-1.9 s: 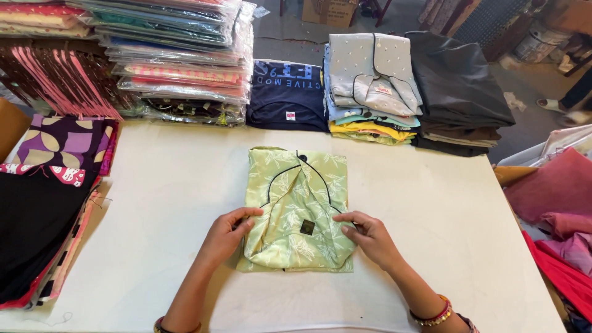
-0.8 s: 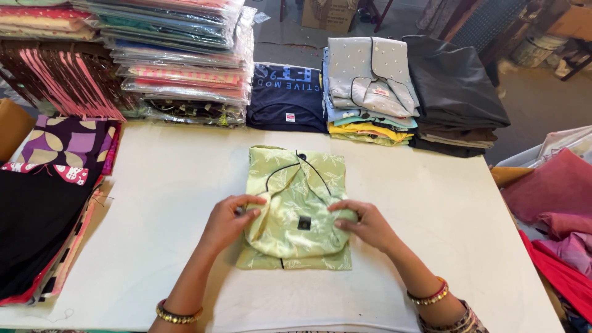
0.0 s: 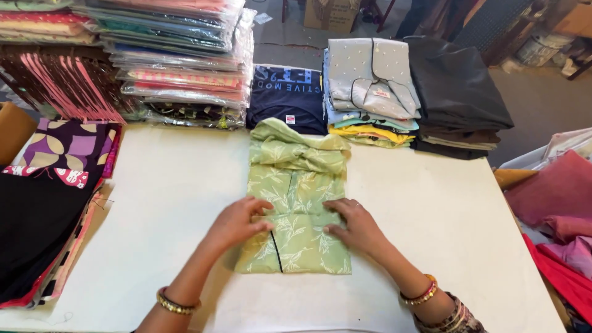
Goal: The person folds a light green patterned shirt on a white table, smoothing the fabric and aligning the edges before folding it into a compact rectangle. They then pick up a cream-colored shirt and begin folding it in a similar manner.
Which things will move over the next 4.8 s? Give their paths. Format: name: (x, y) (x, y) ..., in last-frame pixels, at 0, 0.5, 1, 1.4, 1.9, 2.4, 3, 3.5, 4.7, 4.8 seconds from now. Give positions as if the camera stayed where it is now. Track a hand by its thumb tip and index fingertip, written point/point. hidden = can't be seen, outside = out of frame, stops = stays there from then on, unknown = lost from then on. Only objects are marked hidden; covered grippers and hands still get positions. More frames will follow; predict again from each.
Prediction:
light green patterned shirt: (296, 202) (296, 185) (297, 185) (302, 186) (294, 207) (293, 210) (292, 210) (294, 200) stops
left hand: (270, 222)/(270, 203) (284, 202)/(279, 190) (261, 143)/(259, 133) (270, 130)/(264, 124) (236, 227)/(236, 224) (256, 160)/(247, 145) (258, 162)/(256, 149) (280, 183)/(281, 160) (258, 204)/(240, 202) (258, 206)/(242, 206)
right hand: (327, 226)/(326, 202) (330, 204)/(335, 196) (338, 152)/(344, 138) (338, 139)/(340, 130) (354, 246)/(348, 229) (334, 174)/(345, 157) (324, 176)/(332, 157) (303, 209)/(305, 179) (326, 214)/(331, 191) (327, 210)/(332, 187)

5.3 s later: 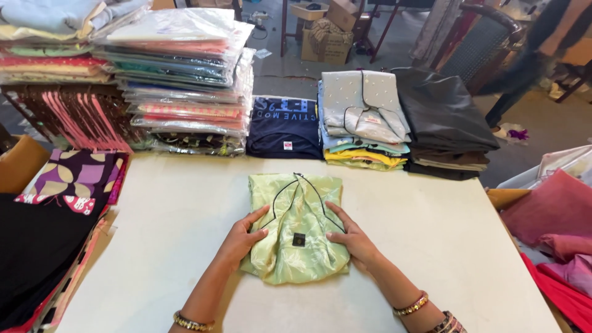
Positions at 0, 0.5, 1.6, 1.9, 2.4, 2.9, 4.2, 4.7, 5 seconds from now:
light green patterned shirt: (296, 228) (355, 155) (360, 103) (356, 108) (354, 108) (374, 101) stops
left hand: (270, 231)/(270, 204) (328, 151)/(327, 114) (369, 88)/(368, 70) (364, 101)/(363, 81) (363, 102)/(362, 82) (338, 174)/(341, 142) (304, 248)/(308, 219) stops
right hand: (327, 237)/(324, 203) (384, 163)/(380, 121) (371, 94)/(377, 71) (361, 105)/(366, 83) (359, 106)/(363, 84) (428, 145)/(435, 123) unknown

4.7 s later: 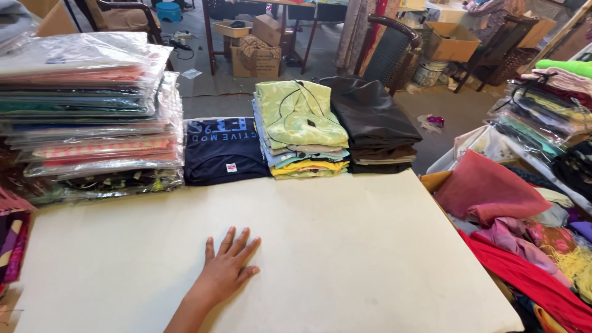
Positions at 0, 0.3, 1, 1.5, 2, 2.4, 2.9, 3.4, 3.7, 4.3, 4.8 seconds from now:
cream shirt with black trim: hidden hidden (274, 247) (248, 270) (255, 292) (234, 238) (199, 148) (256, 228) (255, 250) stops
left hand: (258, 268)/(257, 239) (258, 267)/(257, 238) (217, 228)/(224, 201) (161, 247)/(179, 245) (223, 249)/(225, 209) (223, 188)/(219, 168) outside (97, 249)/(99, 231) (109, 256)/(130, 232) (232, 293)/(237, 288) (195, 235)/(184, 210)

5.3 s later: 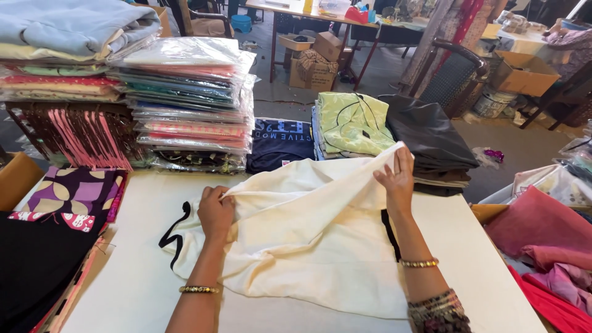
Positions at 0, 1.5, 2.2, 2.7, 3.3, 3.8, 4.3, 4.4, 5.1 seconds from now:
cream shirt with black trim: (298, 233) (300, 220) (299, 230) (300, 229) (299, 230) (296, 224) (305, 228) (301, 230) (295, 244)
left hand: (230, 197)/(229, 193) (199, 191)/(200, 195) (223, 213)/(227, 194) (204, 221)/(207, 196) (207, 254)/(204, 207) (219, 258)/(212, 211) (203, 256)/(198, 226) (208, 269)/(197, 231) (142, 292)/(148, 288)
right hand: (374, 173)/(401, 145) (384, 201)/(385, 198) (356, 249)/(352, 234) (394, 262)/(395, 252) (395, 297)/(394, 255) (419, 273)/(416, 249) (426, 287)/(421, 267) (420, 291)/(415, 273) (431, 308)/(425, 286)

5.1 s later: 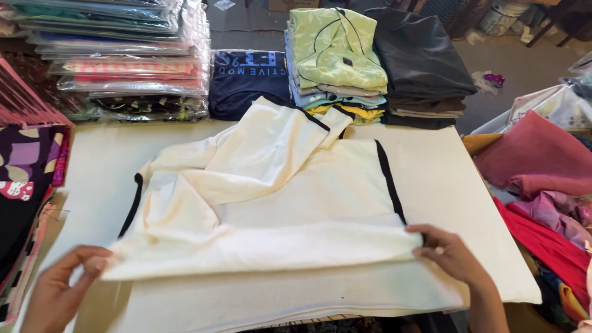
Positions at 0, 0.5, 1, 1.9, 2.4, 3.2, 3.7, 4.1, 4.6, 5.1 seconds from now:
cream shirt with black trim: (268, 199) (273, 206) (271, 207) (265, 216) (268, 211) (268, 206) (268, 206) (261, 211) (266, 205) (275, 208)
left hand: (102, 263)/(109, 257) (139, 267)/(132, 239) (224, 152)/(224, 147) (309, 241)/(328, 218) (193, 227)/(189, 199) (159, 250)/(159, 241) (136, 263)/(141, 256) (125, 279)/(122, 268) (222, 271)/(225, 233) (241, 160)/(245, 143)
right hand: (414, 253)/(409, 231) (402, 228)/(405, 209) (354, 201)/(347, 180) (353, 219)/(326, 199) (350, 223)/(324, 214) (446, 210)/(439, 205) (430, 243)/(424, 236) (431, 251)/(425, 243) (355, 271)/(352, 236) (389, 150)/(388, 141)

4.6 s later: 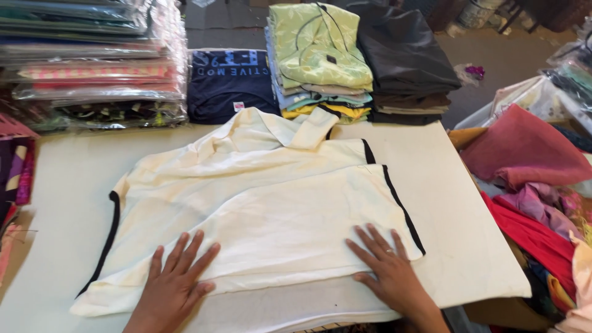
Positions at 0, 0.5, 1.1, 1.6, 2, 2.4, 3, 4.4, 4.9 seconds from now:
cream shirt with black trim: (257, 213) (267, 216) (263, 204) (264, 207) (262, 214) (260, 232) (260, 227) (288, 227) (279, 228)
left hand: (213, 283)/(216, 244) (229, 168)/(232, 150) (204, 121)/(196, 119) (197, 118)/(191, 117) (178, 133)/(172, 118) (192, 251)/(184, 219) (159, 196)/(157, 165) (147, 184)/(145, 185) (147, 188)/(141, 193)
right hand: (351, 275)/(346, 240) (380, 151)/(378, 142) (345, 143)/(354, 133) (356, 133)/(360, 128) (375, 151)/(377, 148) (390, 205)/(377, 201) (323, 146)/(319, 137) unknown

